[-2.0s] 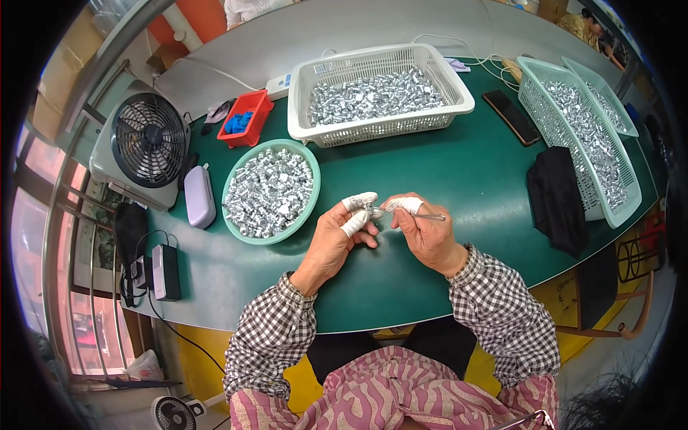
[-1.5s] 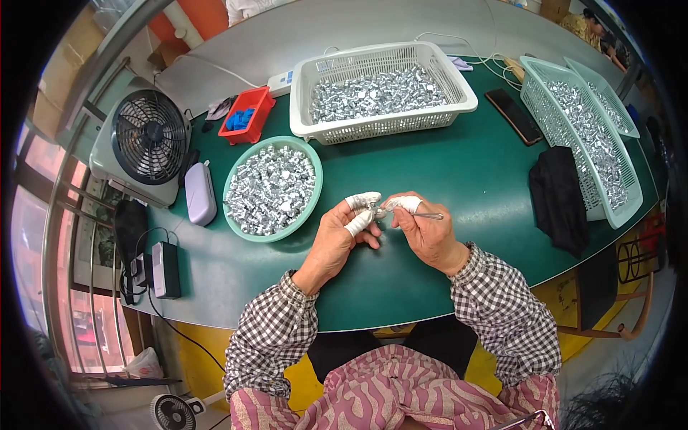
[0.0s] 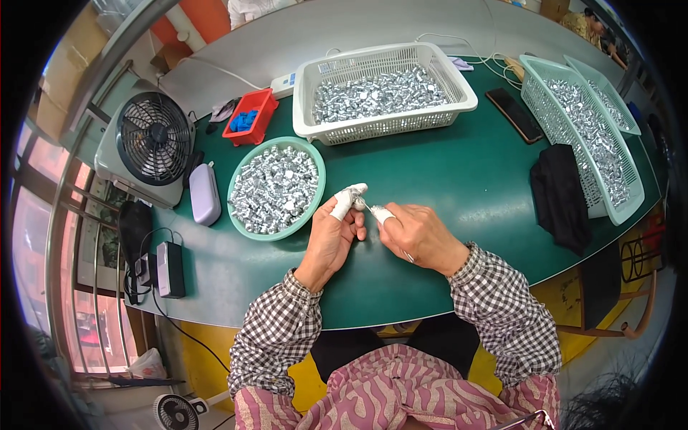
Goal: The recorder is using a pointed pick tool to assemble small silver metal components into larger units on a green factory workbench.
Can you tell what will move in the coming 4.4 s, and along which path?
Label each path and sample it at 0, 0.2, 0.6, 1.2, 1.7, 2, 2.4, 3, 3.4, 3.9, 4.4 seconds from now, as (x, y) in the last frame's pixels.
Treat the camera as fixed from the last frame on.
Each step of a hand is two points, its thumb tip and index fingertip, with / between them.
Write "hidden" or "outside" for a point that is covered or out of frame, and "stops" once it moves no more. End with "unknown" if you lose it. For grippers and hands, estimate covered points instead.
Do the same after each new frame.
pointed metal pick tool: (386, 230) (398, 213) (381, 222) (393, 216) (406, 194) (412, 186) (403, 183) (398, 178) (412, 180) (412, 176) (408, 183)
small silver metal component: (356, 195) (357, 195) (353, 193) (359, 195) (369, 197) (382, 197) (389, 203) (384, 199) (381, 196) (377, 194) (377, 203)
left hand: (348, 194)/(363, 188) (346, 194)/(365, 190) (344, 192)/(365, 192) (349, 191)/(369, 190) (362, 196)/(375, 190) (384, 204)/(385, 192) (383, 205)/(383, 191) (386, 210)/(386, 195) (381, 207)/(380, 192) (371, 199)/(372, 184) (371, 207)/(371, 193)
right hand: (384, 226)/(393, 227) (384, 223)/(383, 219) (385, 226)/(383, 220) (388, 214)/(383, 215) (396, 195)/(391, 194) (402, 188)/(399, 187) (393, 187)/(400, 191) (388, 186)/(396, 190) (403, 176)/(397, 187) stops

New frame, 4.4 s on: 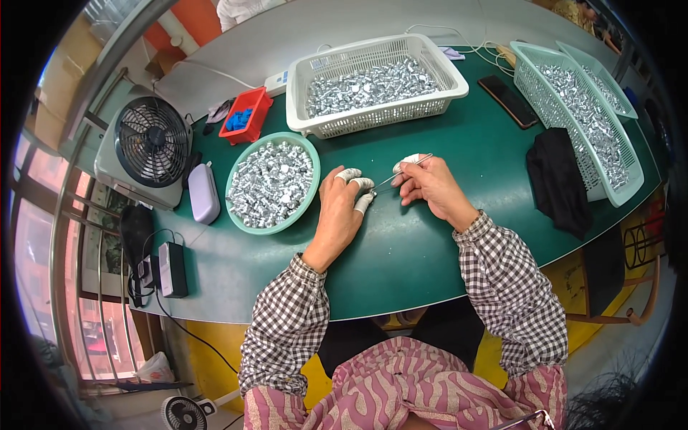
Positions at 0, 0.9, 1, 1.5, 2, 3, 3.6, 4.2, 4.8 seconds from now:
pointed metal pick tool: (402, 172) (408, 174) (409, 176) (391, 203) (380, 217) (381, 218) (384, 209) (382, 210) (396, 186)
small silver metal component: (373, 193) (367, 181) (368, 182) (355, 181) (360, 184) (359, 184) (357, 181) (357, 181) (364, 181)
left hand: (367, 197)/(366, 184) (365, 190)/(363, 177) (363, 185)/(364, 175) (346, 177)/(366, 176) (351, 181)/(370, 186) (351, 181)/(371, 185) (349, 177)/(369, 181) (347, 176)/(367, 178) (356, 177)/(372, 177)
right hand: (400, 165)/(395, 174) (401, 167)/(390, 172) (399, 171)/(387, 175) (382, 201)/(383, 202) (373, 215)/(383, 217) (379, 218)/(387, 220) (378, 201)/(387, 207) (377, 202)/(386, 211) (387, 181)/(388, 201)

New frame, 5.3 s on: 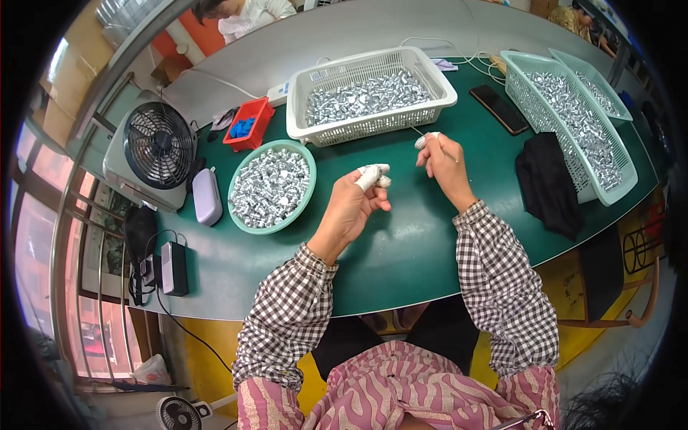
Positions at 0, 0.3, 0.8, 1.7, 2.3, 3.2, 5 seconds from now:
pointed metal pick tool: (435, 145) (426, 147) (425, 145) (418, 150) (398, 181) (390, 217) (394, 187)
small silver metal component: hidden hidden hidden hidden (350, 195) (345, 202) (361, 207)
left hand: (372, 166)/(382, 169) (373, 171)/(367, 163) (372, 166)/(366, 160) (376, 167)/(370, 159) (343, 193)/(357, 190) (335, 200)/(352, 197) (353, 207)/(362, 207)
right hand: (423, 143)/(416, 157) (419, 139)/(412, 153) (418, 137)/(413, 149) (409, 144)/(412, 156) (391, 174)/(399, 182) (379, 216)/(378, 223) (373, 203)/(371, 201)

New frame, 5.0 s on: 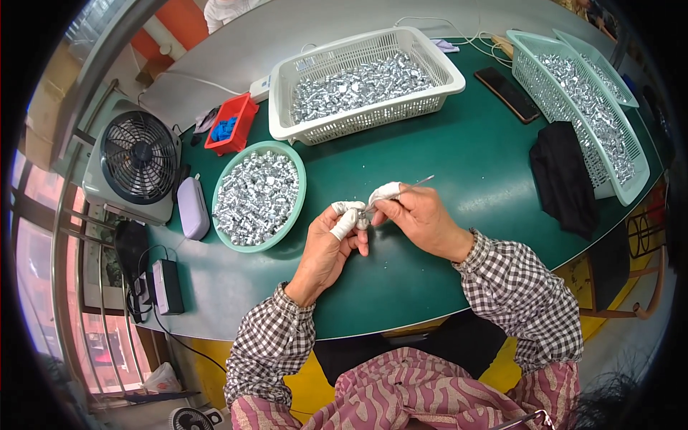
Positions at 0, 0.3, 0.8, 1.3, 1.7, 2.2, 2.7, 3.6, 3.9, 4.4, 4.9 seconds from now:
pointed metal pick tool: (400, 191) (398, 181) (423, 140) (429, 135) (426, 138) (429, 142) (416, 211) (397, 224) (395, 227) (390, 232) (378, 240)
small silver metal component: (362, 213) (366, 214) hidden hidden hidden hidden (349, 204) stops
left hand: (353, 214)/(364, 212) (355, 212)/(365, 211) (361, 211)/(366, 208) (398, 216)/(397, 205) (398, 208)/(388, 205) (388, 209)/(386, 196) (350, 212)/(354, 197) (357, 217)/(358, 204) (358, 218)/(358, 204) (339, 205)/(359, 201) (342, 204)/(363, 209)
right hand: (376, 211)/(374, 208) (382, 195)/(377, 199) (407, 146)/(403, 152) (412, 138)/(408, 148) (411, 145)/(407, 153) (411, 149)/(410, 154) (395, 203)/(388, 196) (382, 225)/(375, 218) (380, 226)/(376, 220) (373, 233)/(386, 233) (376, 235)/(384, 237)

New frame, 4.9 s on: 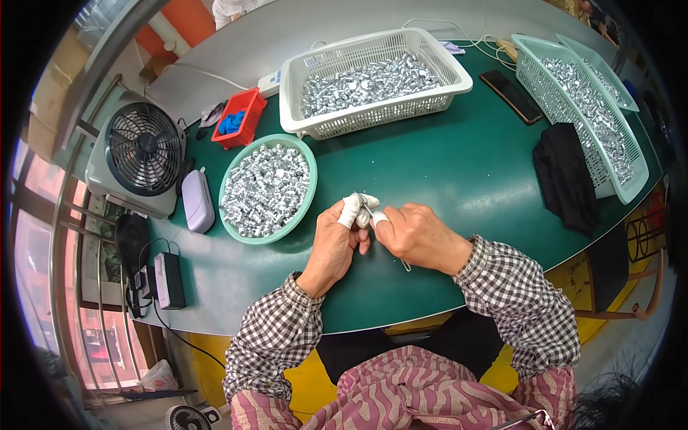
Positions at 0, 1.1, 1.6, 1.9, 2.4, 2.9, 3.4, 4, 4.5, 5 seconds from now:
pointed metal pick tool: (386, 234) (388, 230) (397, 218) (383, 231) (389, 227) (388, 226) (390, 224) (391, 226) (404, 209) (390, 226)
right hand: (384, 230)/(392, 232) (385, 227)/(398, 228) (379, 213)/(387, 225) (380, 227)/(394, 230) stops

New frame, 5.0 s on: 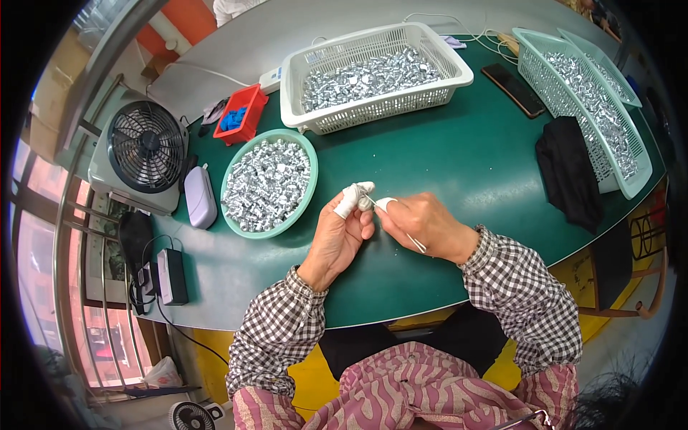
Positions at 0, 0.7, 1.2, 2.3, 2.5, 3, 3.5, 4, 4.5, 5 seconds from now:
pointed metal pick tool: (391, 219) (399, 200) (424, 161) (406, 203) (399, 208) (400, 216) (405, 190) (411, 164) (428, 142) (446, 124)
small silver metal component: (360, 190) (366, 191) (359, 193) (360, 195) (360, 195) (364, 194) (375, 199) (380, 200) hidden hidden
left hand: (353, 188)/(373, 189) (355, 191)/(376, 192) (350, 189)/(366, 187) (350, 193)/(366, 188) (353, 194)/(369, 191) (356, 193)/(369, 192) (365, 199)/(379, 197) (371, 199)/(380, 198) (367, 191)/(371, 184) (401, 156)/(388, 153)
right hand: (383, 217)/(394, 219) (385, 197)/(378, 199) (420, 159)/(405, 169) (392, 205)/(388, 198) (386, 207)/(384, 196) (390, 202)/(387, 199) (389, 203)/(387, 199) (403, 165)/(401, 179) (421, 138)/(418, 153) (440, 119)/(434, 136)

